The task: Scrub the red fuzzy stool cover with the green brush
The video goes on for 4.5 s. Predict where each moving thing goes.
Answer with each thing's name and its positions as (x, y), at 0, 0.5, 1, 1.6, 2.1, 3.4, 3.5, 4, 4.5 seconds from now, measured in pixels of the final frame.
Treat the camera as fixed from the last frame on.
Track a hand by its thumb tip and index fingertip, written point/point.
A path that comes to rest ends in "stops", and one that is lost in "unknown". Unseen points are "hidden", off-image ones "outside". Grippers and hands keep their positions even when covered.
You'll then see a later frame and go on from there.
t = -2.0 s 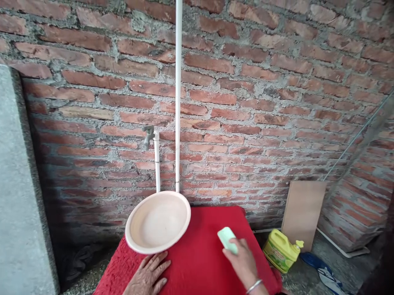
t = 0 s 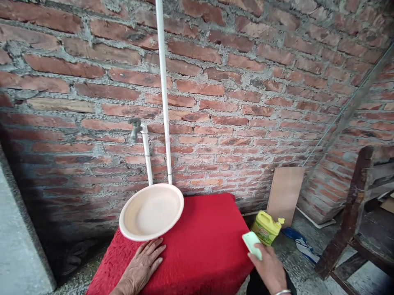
light green scrub brush: (253, 245) (179, 257) (257, 243) (202, 239) (244, 250) (244, 261) (216, 267) (198, 271) (216, 259)
right hand: (254, 252)/(255, 246) (180, 276)/(179, 262) (253, 249)/(254, 243) (202, 251)/(202, 241) (245, 260)/(245, 251) (247, 273)/(245, 259) (220, 283)/(217, 267) (203, 288)/(199, 274) (218, 272)/(217, 259)

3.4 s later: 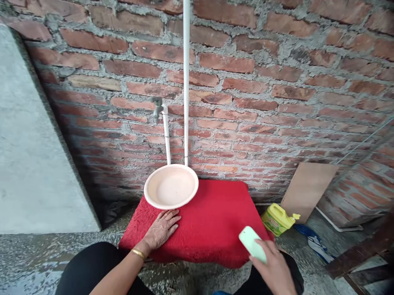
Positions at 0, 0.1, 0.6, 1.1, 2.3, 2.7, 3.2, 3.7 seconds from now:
light green scrub brush: (253, 244) (225, 243) (208, 243) (226, 237) (195, 222) (267, 224) (202, 228) (278, 235)
right hand: (254, 255)/(253, 243) (228, 257)/(226, 244) (212, 257)/(209, 245) (226, 247)/(226, 237) (196, 232)/(195, 224) (264, 226)/(269, 224) (204, 242)/(202, 232) (276, 239)/(280, 236)

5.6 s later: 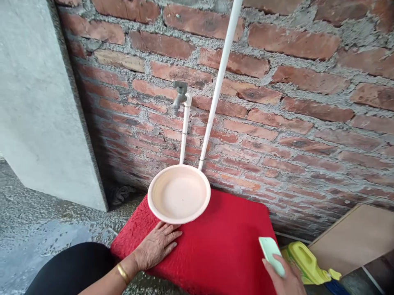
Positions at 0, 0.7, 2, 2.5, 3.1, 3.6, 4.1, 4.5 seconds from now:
light green scrub brush: (272, 256) (228, 210) (257, 214) (244, 215) (220, 207) (273, 225) (214, 212) (263, 225)
right hand: (262, 254)/(265, 250) (223, 214)/(226, 210) (253, 217)/(256, 215) (242, 222)/(244, 216) (218, 215)/(220, 209) (269, 228)/(272, 226) (215, 220)/(216, 212) (260, 230)/(262, 226)

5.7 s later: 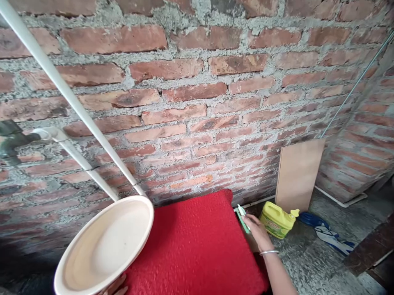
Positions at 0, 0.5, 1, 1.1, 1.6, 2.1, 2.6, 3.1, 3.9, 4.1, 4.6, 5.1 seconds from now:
light green scrub brush: (243, 219) (251, 217) (192, 219) (175, 216) (181, 215) (175, 236) (155, 262) (157, 260) (169, 249) (204, 235) (168, 254) (171, 272)
right hand: (242, 216)/(242, 217) (249, 213)/(251, 214) (188, 225)/(193, 218) (169, 224)/(175, 216) (173, 222)/(183, 214) (167, 245)/(179, 234) (150, 277)/(159, 260) (150, 262)/(161, 254) (164, 260)/(172, 243) (196, 243)/(206, 229) (167, 270)/(168, 252) (171, 286)/(173, 267)

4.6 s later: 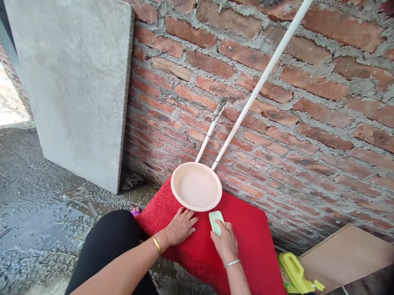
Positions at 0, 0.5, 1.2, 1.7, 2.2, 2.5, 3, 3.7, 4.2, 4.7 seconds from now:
light green scrub brush: (217, 223) (218, 235) (220, 249) (239, 262) (251, 272) (223, 269) (218, 263) (221, 271) outside (217, 259)
right hand: (216, 232)/(217, 221) (218, 244)/(219, 234) (221, 260)/(220, 247) (237, 271)/(238, 259) (246, 279)/(247, 267) (224, 284)/(222, 267) (217, 280)/(217, 262) (223, 292)/(222, 271) outside (217, 278)/(216, 259)

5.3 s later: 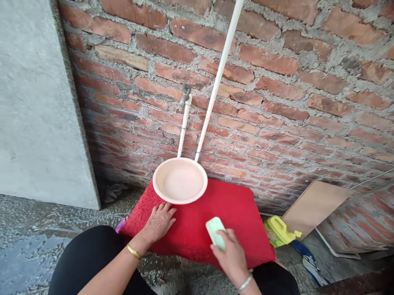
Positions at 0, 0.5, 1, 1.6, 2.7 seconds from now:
light green scrub brush: (217, 234) (249, 236) (209, 220) (268, 238) (253, 232)
left hand: (172, 217)/(176, 210) (174, 219)/(175, 210) (186, 229)/(191, 214) (186, 227)/(190, 215) (197, 233)/(205, 220)
right hand: (217, 246)/(217, 236) (248, 244)/(248, 236) (209, 230)/(208, 220) (261, 239)/(266, 236) (256, 242)/(253, 234)

